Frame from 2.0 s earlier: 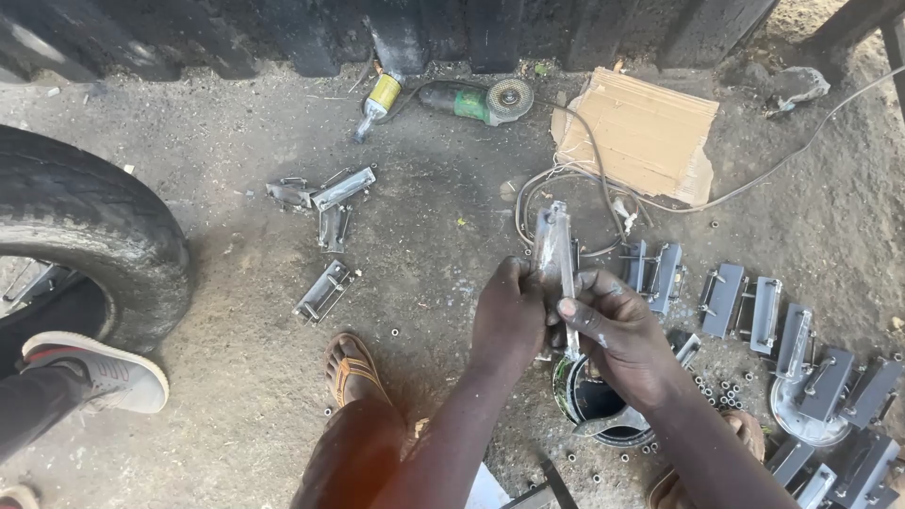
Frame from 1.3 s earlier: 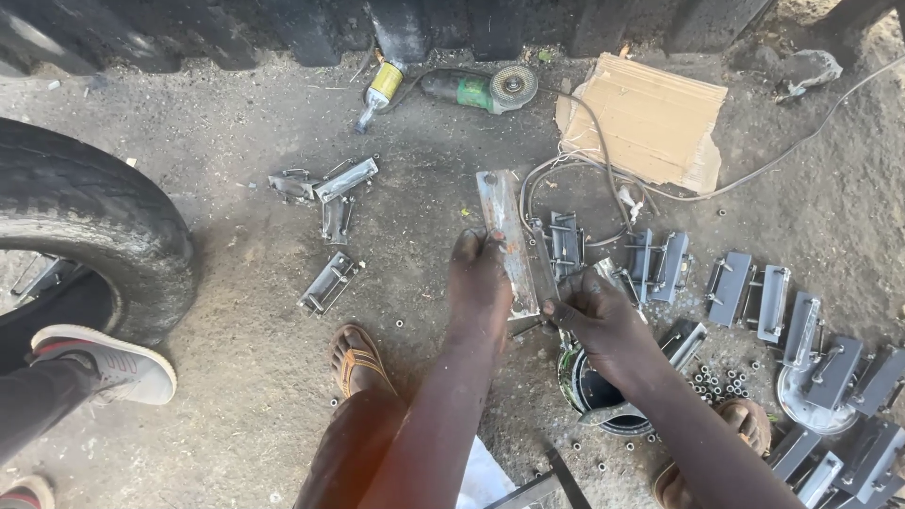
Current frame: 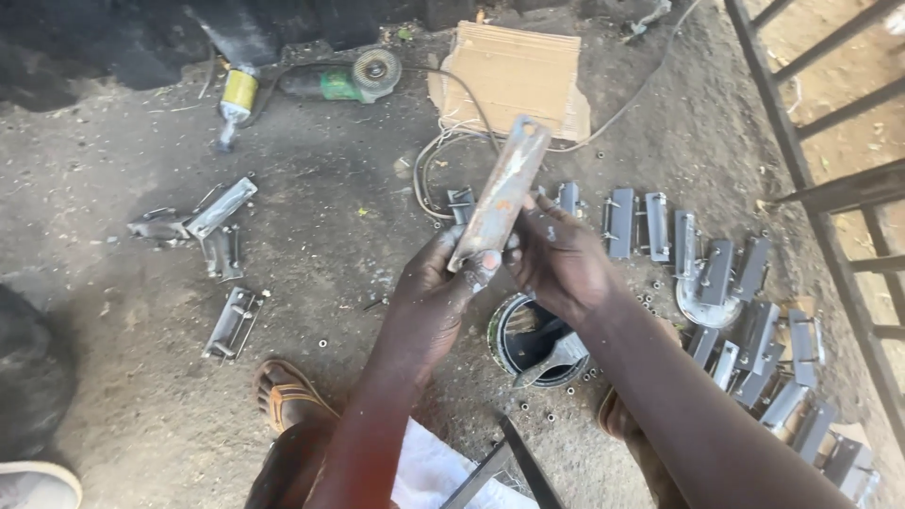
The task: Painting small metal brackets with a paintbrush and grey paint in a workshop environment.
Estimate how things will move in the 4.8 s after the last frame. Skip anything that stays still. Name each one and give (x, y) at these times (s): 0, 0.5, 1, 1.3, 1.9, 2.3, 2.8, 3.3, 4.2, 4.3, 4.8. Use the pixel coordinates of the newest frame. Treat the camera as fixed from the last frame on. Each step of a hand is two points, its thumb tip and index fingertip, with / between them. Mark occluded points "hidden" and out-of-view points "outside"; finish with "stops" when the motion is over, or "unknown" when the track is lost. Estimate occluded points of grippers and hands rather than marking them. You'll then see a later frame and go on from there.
metal angle bracket with holes: (499, 195) (482, 205) (472, 205) (472, 205) (455, 211) (457, 214) (451, 215) (452, 216) (452, 228) stops
paintbrush: (553, 359) (544, 368) (558, 366) (592, 301) (541, 326) (544, 321) (564, 321) (535, 324) (547, 331) (547, 332) (564, 339)
left hand: (500, 255)/(493, 214) (493, 256)/(475, 233) (456, 242)/(458, 244) (456, 239)/(457, 250) (444, 239)/(444, 256) (442, 240)/(445, 251) (429, 247)/(437, 256) stops
right hand: (523, 214)/(518, 200) (558, 369)/(547, 349) (574, 367)/(565, 358) (591, 298)/(597, 289) (534, 327)/(531, 321) (538, 313)/(545, 315) (553, 314)/(553, 319) (527, 325)/(523, 314) (550, 325)/(552, 330) (555, 323)/(558, 326) (583, 324)/(581, 332)

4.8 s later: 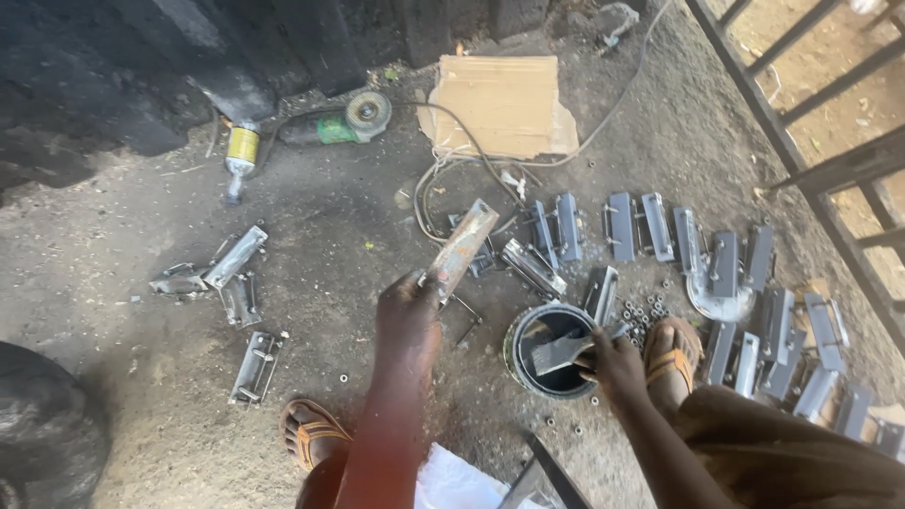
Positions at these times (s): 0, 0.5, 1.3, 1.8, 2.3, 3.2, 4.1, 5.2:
metal angle bracket with holes: (461, 250) (486, 233) (457, 255) (453, 252) (432, 248) (448, 247) (439, 266) (489, 274)
paintbrush: (580, 345) (609, 205) (554, 208) (545, 208) (500, 261) (540, 208) (552, 205) (545, 227)
left hand: (436, 275)/(445, 281) (458, 280)/(453, 258) (402, 273)/(415, 268) (394, 273)/(413, 268) (384, 288)/(371, 276) (410, 272)/(423, 259) (380, 302)/(394, 275) (443, 282)/(448, 260)
right hand: (597, 328)/(596, 337) (634, 196)/(623, 200) (565, 205)/(559, 198) (545, 204)/(537, 209) (487, 272)/(479, 260) (538, 209)/(529, 205) (559, 197)/(563, 192) (562, 221)/(552, 208)

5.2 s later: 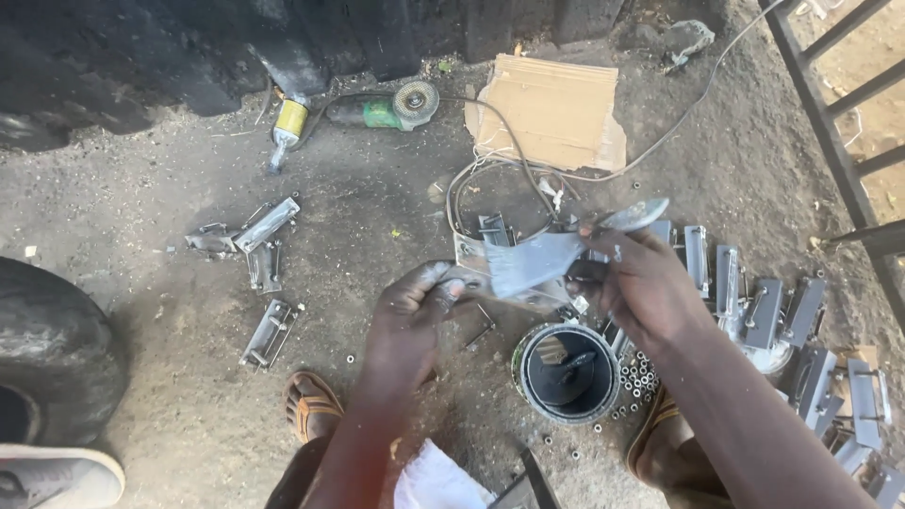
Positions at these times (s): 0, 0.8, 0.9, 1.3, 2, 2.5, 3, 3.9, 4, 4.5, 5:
metal angle bracket with holes: (506, 283) (484, 269) (468, 276) (502, 288) (489, 274) (471, 264) (483, 269) (514, 262) (510, 265) (487, 252) (502, 267)
paintbrush: (573, 245) (589, 227) (588, 248) (565, 350) (569, 346) (574, 362) (636, 301) (586, 219) (564, 229) (593, 229) (569, 229)
left hand: (459, 284)/(467, 263) (438, 274)/(450, 262) (418, 272)/(428, 265) (448, 269)/(456, 270) (451, 277)/(448, 263) (428, 270)/(426, 262) (436, 270)/(440, 259) (467, 277)/(473, 262) (465, 276)/(466, 267) (445, 274)/(453, 260) (456, 281)/(471, 273)
right hand: (591, 242)/(583, 226) (590, 222)/(583, 210) (583, 242)/(583, 227) (567, 367)/(562, 353) (572, 345)/(571, 335) (578, 360)/(587, 352) (649, 293)/(649, 290) (609, 207)/(607, 218) (585, 214)/(581, 222) (600, 219)/(593, 220) (578, 218)/(579, 223)

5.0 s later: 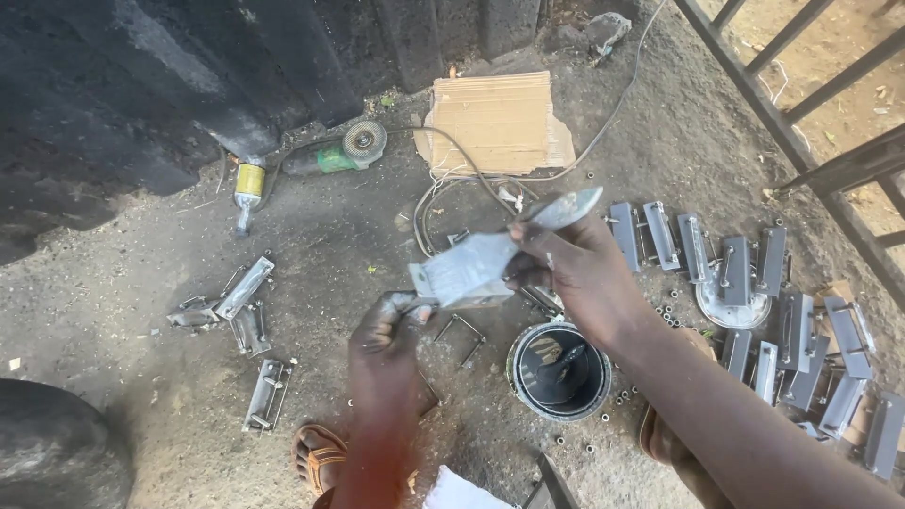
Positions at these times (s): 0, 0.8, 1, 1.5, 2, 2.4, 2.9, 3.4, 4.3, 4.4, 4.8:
metal angle bracket with holes: (464, 290) (429, 280) (417, 280) (400, 273) (423, 283) (477, 315) (456, 301) (410, 292) (337, 236) (338, 236) (427, 283)
paintbrush: (509, 245) (518, 243) (556, 230) (550, 217) (535, 232) (489, 241) (519, 231) (539, 222) (556, 194) (551, 197) (503, 238)
left hand: (423, 313)/(436, 302) (392, 313)/(392, 300) (371, 322)/(368, 305) (353, 315)/(340, 289) (377, 315)/(379, 300) (446, 325)/(448, 311) (414, 316)/(418, 307) (362, 331)/(369, 320) (342, 320)/(344, 302) (336, 316)/(341, 300) (398, 310)/(409, 300)
right hand: (515, 233)/(517, 238) (528, 232)/(525, 232) (563, 222)/(553, 225) (568, 202)/(560, 211) (544, 232)/(533, 221) (494, 235)/(484, 229) (522, 223)/(521, 218) (537, 218)/(534, 210) (579, 185)/(578, 191) (576, 188)/(569, 194) (504, 231)/(493, 239)

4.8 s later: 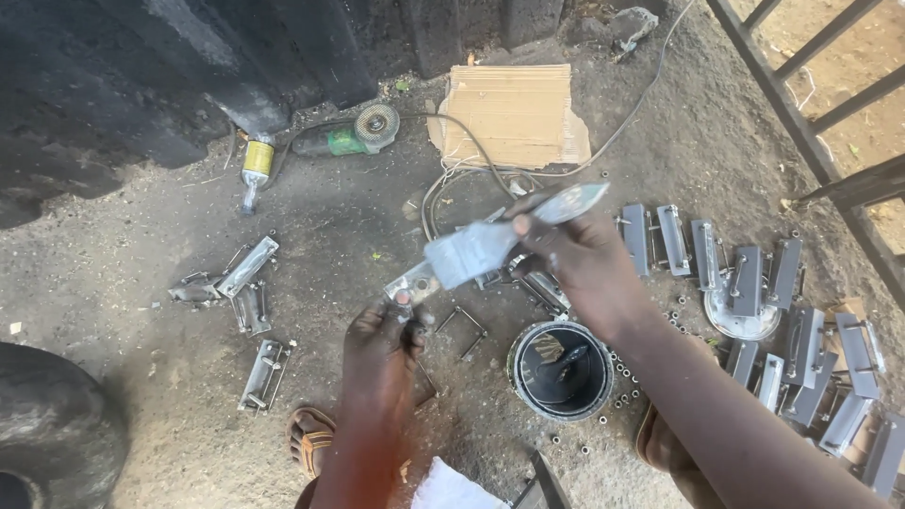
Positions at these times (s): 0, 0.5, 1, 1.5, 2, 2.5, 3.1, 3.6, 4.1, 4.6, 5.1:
metal angle bracket with holes: (431, 273) (429, 257) (429, 277) (427, 269) (464, 256) (489, 288) (490, 282) (470, 272) (476, 287) (445, 270) (446, 268)
paintbrush: (515, 230) (466, 281) (555, 352) (550, 356) (592, 324) (588, 274) (605, 252) (639, 238) (548, 263) (616, 232) (621, 226)
left hand: (400, 299)/(412, 290) (384, 305)/(399, 295) (397, 297)/(412, 305) (385, 292)/(401, 301) (413, 283)/(424, 274) (443, 298)/(465, 304) (434, 296)/(452, 304) (404, 292)/(423, 289) (433, 299)/(455, 297) (386, 291)/(405, 298) (382, 292)/(398, 289)
right hand: (517, 223)/(504, 231) (476, 313)/(448, 283) (544, 357)/(548, 344) (542, 358)/(541, 351) (613, 309)/(595, 311) (605, 267)/(597, 270) (614, 248)/(614, 251) (646, 229)/(631, 224) (553, 260)/(542, 259) (620, 220)/(609, 225) (625, 216)/(617, 227)

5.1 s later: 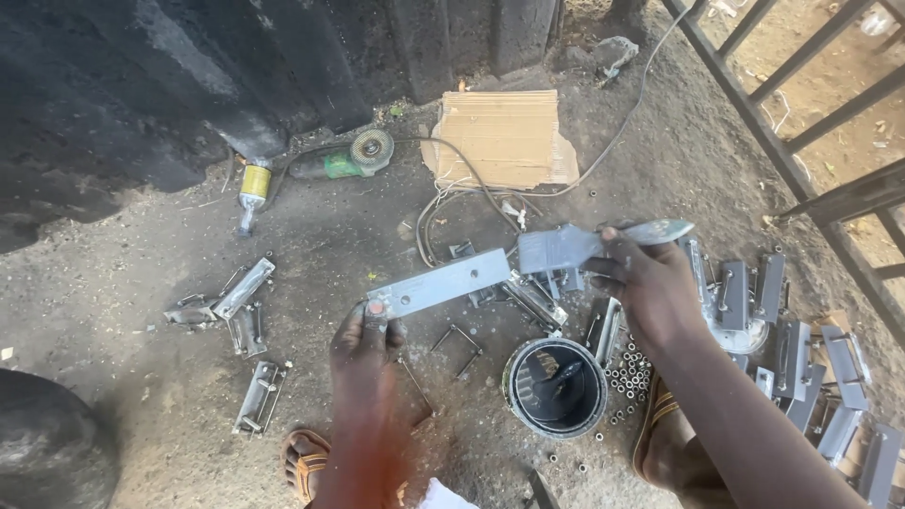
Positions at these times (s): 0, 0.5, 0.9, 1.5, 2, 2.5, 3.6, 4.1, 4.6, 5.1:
metal angle bracket with holes: (438, 284) (438, 271) (440, 287) (480, 307) (483, 307) (446, 285) (445, 298) (443, 291) (507, 339) (509, 327)
paintbrush: (602, 242) (573, 261) (560, 255) (521, 272) (527, 272) (585, 242) (532, 265) (594, 240) (530, 275) (560, 249)
left hand: (376, 308)/(392, 306) (390, 331)/(395, 308) (393, 312)/(403, 306) (423, 313)/(447, 325) (422, 314)/(447, 323) (383, 310)/(405, 309) (391, 311)/(411, 322) (390, 314)/(413, 310) (453, 357)/(471, 341) (441, 358)/(465, 348)
right hand: (606, 233)/(600, 243) (594, 265)/(574, 255) (570, 255)/(562, 251) (529, 273)/(517, 264) (532, 272)/(522, 263) (590, 242)/(582, 235) (538, 265)/(531, 246) (597, 240)/(598, 233) (525, 262)/(523, 275) (570, 239)/(566, 240)

